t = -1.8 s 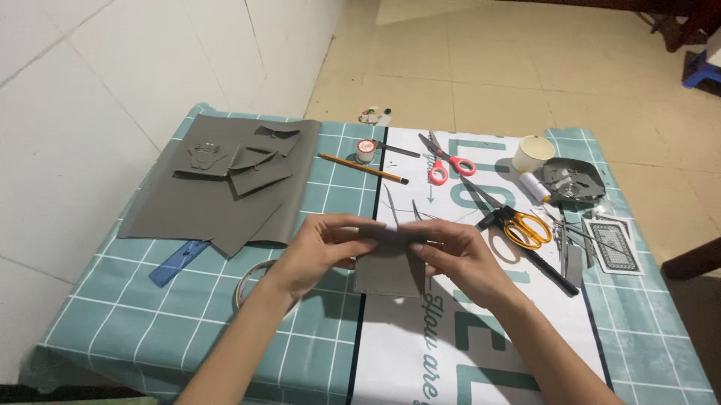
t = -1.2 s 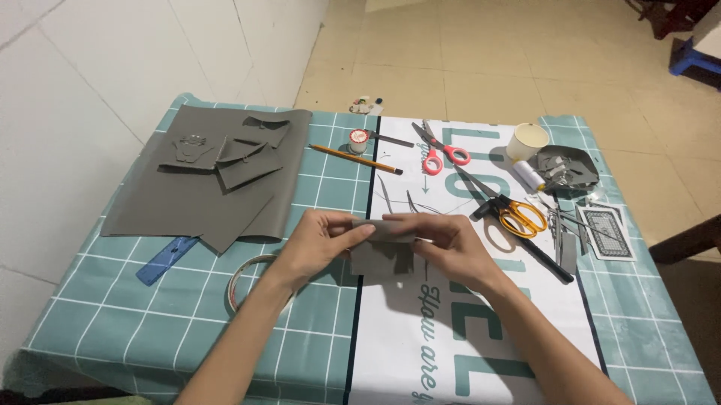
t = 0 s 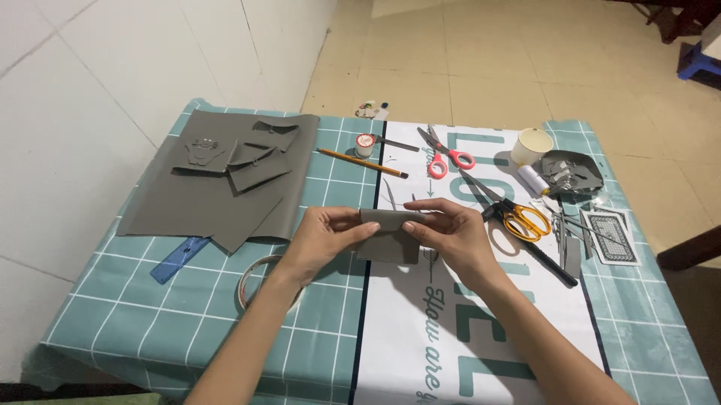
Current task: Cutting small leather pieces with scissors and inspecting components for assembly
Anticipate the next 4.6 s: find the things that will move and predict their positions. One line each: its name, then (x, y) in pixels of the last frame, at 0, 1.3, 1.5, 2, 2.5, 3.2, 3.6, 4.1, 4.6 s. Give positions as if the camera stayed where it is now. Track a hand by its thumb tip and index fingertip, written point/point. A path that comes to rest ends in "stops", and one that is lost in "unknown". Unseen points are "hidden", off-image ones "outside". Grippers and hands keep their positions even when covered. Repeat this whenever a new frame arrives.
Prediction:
unfinished gray leather pouch with rounded flap: (389, 235) (403, 266) (404, 263) (401, 258) (397, 257) (393, 259) stops
gray leather pouch with button closure: (259, 171) (259, 171) (257, 170) (258, 157) (259, 154) (262, 154) (267, 157) (241, 141) (245, 135)
left hand: (381, 227)/(378, 215) (241, 174)/(239, 161) (245, 180)/(236, 161) (242, 163)/(237, 142) (238, 163)/(235, 141) (253, 166)/(240, 140) (249, 153)/(250, 149) (256, 157)/(238, 151) (257, 150)/(251, 145)
right hand: (406, 232)/(408, 207) (434, 248)/(433, 241) (435, 246)/(434, 238) (432, 242)/(431, 234) (424, 242)/(422, 237) (420, 245)/(418, 239) stops

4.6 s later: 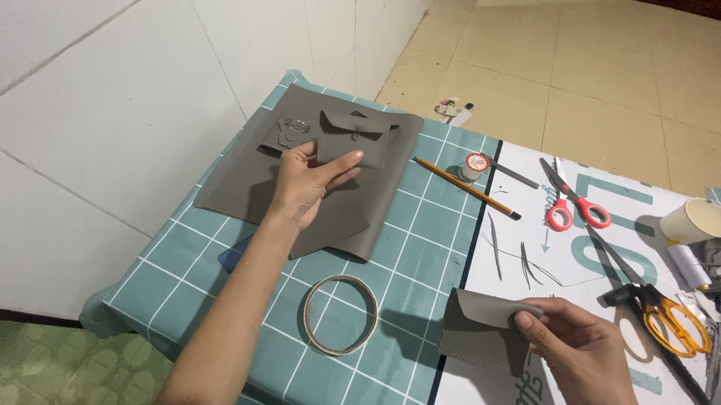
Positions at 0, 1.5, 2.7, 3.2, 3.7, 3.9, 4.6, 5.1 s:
unfinished gray leather pouch with rounded flap: (487, 332) (485, 330) (484, 329) (482, 328) (462, 333) stops
gray leather pouch with button closure: (353, 139) (317, 81) (350, 135) (353, 170) stops
gray leather bifold wallet with cat decoration: (290, 135) (290, 135) (290, 135) (290, 135) (335, 117) (500, 202) (622, 265) (606, 261)
left hand: (358, 157)/(352, 148) (349, 174)/(305, 101) (346, 139)/(352, 175) (303, 144)/(258, 127) (325, 138)/(310, 114) (442, 222)/(422, 183) (574, 300)/(555, 234) (476, 210)/(526, 215)
right hand: (520, 317)/(518, 308) (518, 316)/(516, 308) (515, 316)/(512, 310) (514, 313)/(513, 309) (497, 321)/(501, 285) (537, 302)/(520, 271) (547, 312)/(548, 274) (623, 283)/(604, 268)

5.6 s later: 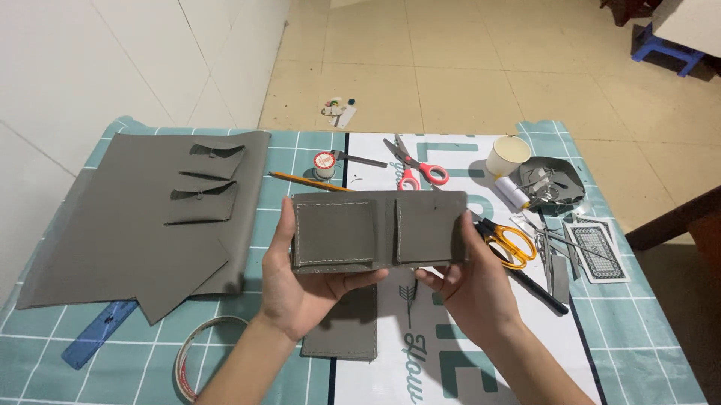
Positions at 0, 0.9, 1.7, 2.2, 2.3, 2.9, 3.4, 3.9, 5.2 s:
gray leather bifold wallet with cat decoration: (380, 231) (362, 239) (384, 235) (392, 242) (404, 232) (414, 248) (390, 245) (383, 246) (133, 213)
left hand: (286, 199)/(358, 199) (391, 264)/(339, 182) (382, 248)/(372, 221) (387, 255)/(378, 230) (377, 247)/(378, 224) (373, 254)/(379, 236) (369, 242)/(370, 232) (357, 229)/(369, 227) (134, 204)/(79, 180)
right hand: (467, 215)/(432, 214) (386, 291)/(384, 252) (404, 262)/(412, 229) (415, 251)/(408, 239) (422, 248)/(422, 228) (426, 253)/(426, 241) (422, 250)/(409, 239) (418, 250)/(404, 248) (420, 243)/(403, 242)

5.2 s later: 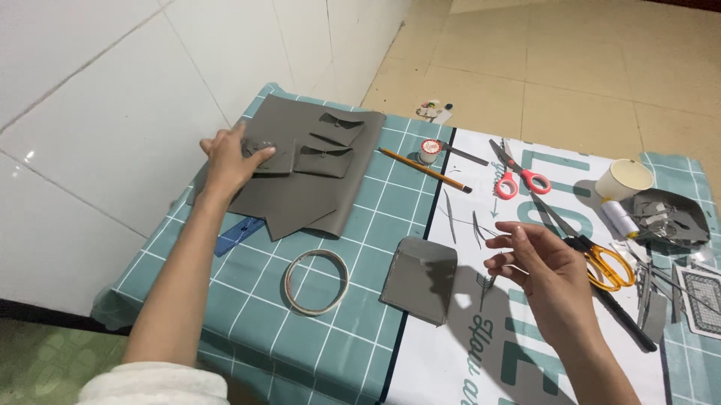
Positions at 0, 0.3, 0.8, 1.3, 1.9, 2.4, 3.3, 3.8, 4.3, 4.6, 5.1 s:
unfinished gray leather pouch with rounded flap: (419, 280) (419, 280) (419, 280) (419, 280) (419, 280) (419, 280) (419, 280) (424, 277) (447, 309) (455, 293) (455, 293)
rectangular gray leather piece: (299, 210) (299, 210) (300, 208) (480, 216) (506, 216) (521, 228) (488, 207) (508, 241) (517, 344) (489, 353) (474, 345)
left hand: (274, 148)/(241, 122) (282, 137)/(268, 119) (310, 198)/(326, 180) (469, 204)/(465, 184) (517, 240)/(510, 218) (475, 227)/(477, 221) (478, 211)/(467, 213) (415, 304)/(394, 250) (440, 355)/(420, 325) (437, 357)/(430, 326) (440, 363)/(437, 333)
right hand: (517, 231)/(498, 229) (521, 230)/(504, 227) (511, 234)/(499, 229) (492, 243)/(486, 228) (508, 233)/(512, 227) (539, 224)/(539, 220) (520, 228)/(515, 233) (532, 246)/(529, 233) (546, 345)/(532, 318) (509, 361)/(497, 346) (484, 377)/(477, 348)

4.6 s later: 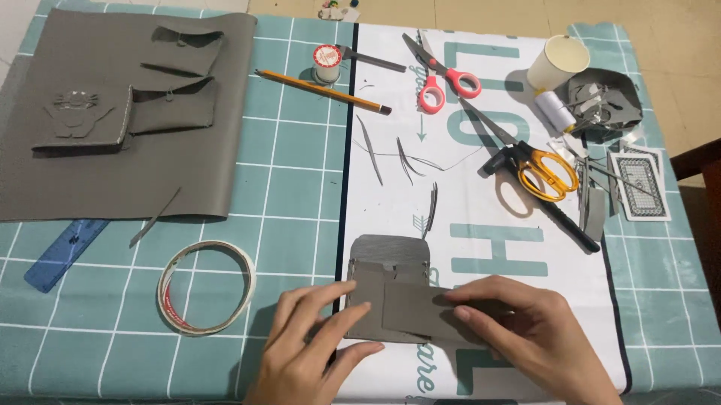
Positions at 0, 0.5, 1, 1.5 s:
rectangular gray leather piece: (437, 313) (420, 310) (418, 307) (422, 299)
left hand: (380, 342)/(365, 310) (384, 346)/(374, 316) (381, 345)/(378, 317) (380, 342)/(383, 310)
right hand: (460, 316)/(445, 300) (436, 340)/(424, 311) (448, 334)/(434, 296) (515, 278)/(518, 251)

